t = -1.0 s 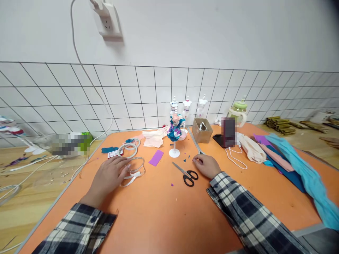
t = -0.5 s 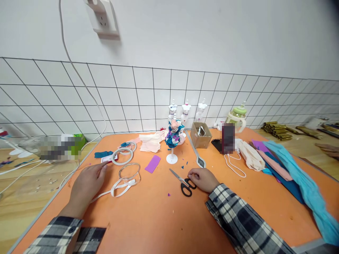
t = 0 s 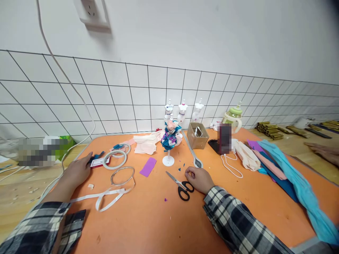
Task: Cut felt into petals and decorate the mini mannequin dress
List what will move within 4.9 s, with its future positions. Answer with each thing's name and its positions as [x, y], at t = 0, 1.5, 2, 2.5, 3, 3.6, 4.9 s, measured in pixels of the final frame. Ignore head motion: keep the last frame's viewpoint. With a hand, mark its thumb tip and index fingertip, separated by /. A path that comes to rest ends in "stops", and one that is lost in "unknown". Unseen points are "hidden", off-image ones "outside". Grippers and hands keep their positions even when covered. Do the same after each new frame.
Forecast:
black-handled scissors: [181, 186] [181, 186] [181, 186] [177, 180] [176, 184] [175, 188] [163, 213]
larger teal felt piece: [96, 157] [160, 212] [160, 209] [147, 180] [139, 187] [137, 186] [143, 200]
left hand: [91, 161]/[93, 153] [160, 205]/[158, 209] [159, 209]/[157, 215] [146, 188]/[143, 182] [139, 185]/[137, 181] [136, 183]/[137, 178] [148, 198]/[141, 175]
right hand: [188, 174]/[187, 176] [167, 214]/[158, 201] [168, 207]/[161, 198] [179, 191]/[177, 189] [183, 194]/[180, 187] [183, 192]/[180, 189] [161, 238]/[161, 219]

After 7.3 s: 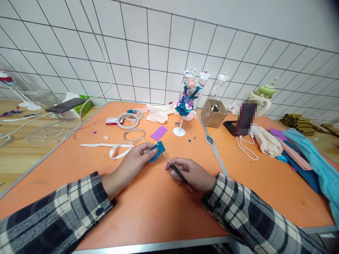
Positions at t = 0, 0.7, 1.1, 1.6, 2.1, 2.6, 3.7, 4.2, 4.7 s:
left hand: [158, 150]/[158, 151] [156, 147]/[158, 150] [157, 149]/[159, 154] [160, 152]/[162, 156] [162, 153]/[162, 161] [161, 151]/[162, 158] [161, 152]/[161, 160] stops

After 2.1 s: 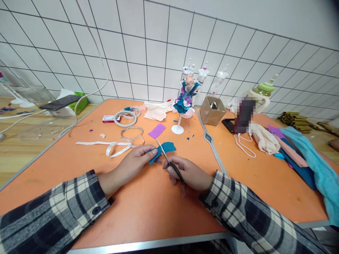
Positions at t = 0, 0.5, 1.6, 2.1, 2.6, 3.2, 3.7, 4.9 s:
black-handled scissors: [169, 163] [169, 163] [169, 163] [169, 163] [169, 163] [171, 163] [177, 151] [185, 148]
larger teal felt piece: [159, 151] [159, 152] [159, 153] [158, 153] [158, 153] [157, 154] [155, 146] [164, 153]
left hand: [160, 151]/[160, 159] [159, 149]/[160, 156] [159, 150]/[159, 158] [159, 150]/[158, 159] [159, 151]/[159, 159] [159, 151]/[157, 160] [156, 146]/[157, 148] [133, 132]/[133, 128]
right hand: [164, 170]/[165, 170] [165, 170]/[165, 170] [164, 170]/[164, 170] [163, 171]/[164, 170] [164, 171]/[165, 171] [165, 171]/[164, 170] [172, 159]/[174, 151] [189, 154]/[184, 147]

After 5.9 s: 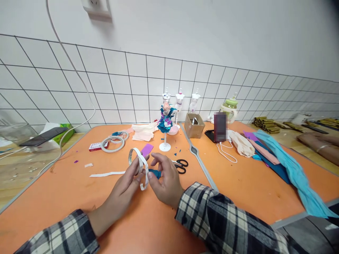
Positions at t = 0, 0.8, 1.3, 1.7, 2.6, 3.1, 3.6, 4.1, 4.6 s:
thin tape roll with trailing white strip: [137, 162] [149, 170] [147, 171] [147, 171] [140, 168] [139, 167] [140, 168] [143, 173] [143, 172]
left hand: [141, 175]/[142, 156] [146, 184]/[156, 169] [144, 182]/[153, 168] [147, 185]/[156, 169] [147, 181]/[147, 160] [145, 179]/[149, 164] [147, 176]/[140, 155] [147, 186]/[147, 161] [148, 186]/[149, 164]
right hand: [152, 176]/[151, 159] [151, 178]/[153, 174] [155, 176]/[159, 167] [155, 176]/[157, 174] [152, 177]/[151, 176] [156, 174]/[151, 175] [149, 185]/[147, 185] [145, 191]/[155, 186] [151, 185]/[149, 181]

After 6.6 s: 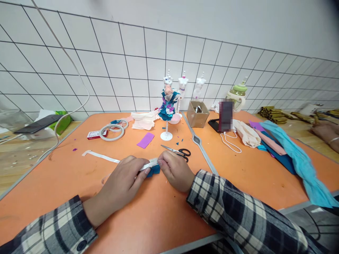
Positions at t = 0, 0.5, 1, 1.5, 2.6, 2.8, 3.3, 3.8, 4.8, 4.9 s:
thin tape roll with trailing white strip: [149, 164] [148, 162] [147, 162] [148, 163] [144, 151] [143, 153] [146, 166] [146, 171] [119, 148] [119, 148]
left hand: [149, 169]/[149, 171] [149, 167]/[148, 170] [148, 170]/[150, 168] [148, 171]/[152, 169] [142, 165]/[150, 161] [143, 162]/[148, 154] [152, 171]/[151, 174] [150, 177]/[152, 182] [124, 149]/[124, 147] unknown
right hand: [160, 159]/[160, 165] [165, 153]/[162, 159] [158, 164]/[151, 156] [160, 162]/[155, 163] [158, 157]/[163, 173] [168, 150]/[164, 148] [155, 168]/[154, 169] [151, 172]/[156, 174] [184, 150]/[183, 150] [184, 149]/[183, 151]

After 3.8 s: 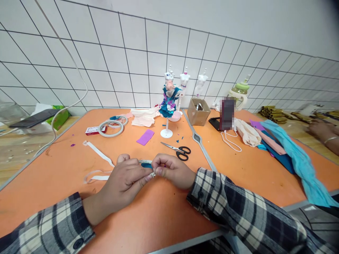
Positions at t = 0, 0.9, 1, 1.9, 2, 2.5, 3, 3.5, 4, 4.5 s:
black-handled scissors: [178, 150] [177, 150] [177, 150] [177, 150] [177, 150] [169, 144] stops
larger teal felt piece: [146, 165] [146, 165] [146, 165] [146, 165] [146, 165] [146, 165] [156, 154] [154, 166] [150, 169] [152, 173]
smaller teal felt piece: [157, 165] [157, 165] [157, 165] [157, 165] [157, 165] [157, 165] [162, 150] [160, 153] [163, 163] [158, 158]
thin tape roll with trailing white strip: [146, 168] [118, 144] [118, 145] [119, 146] [119, 146] [112, 132] [125, 142] stops
left hand: [150, 174]/[152, 179] [123, 146]/[123, 144] unknown
right hand: [151, 169]/[156, 172] [184, 147]/[183, 148] [184, 147]/[183, 149] [186, 147]/[180, 148] [186, 145]/[180, 145] [172, 160]/[166, 156] [164, 153]/[166, 149] [164, 159]/[162, 156] [167, 160]/[162, 160] [164, 160]/[159, 157]

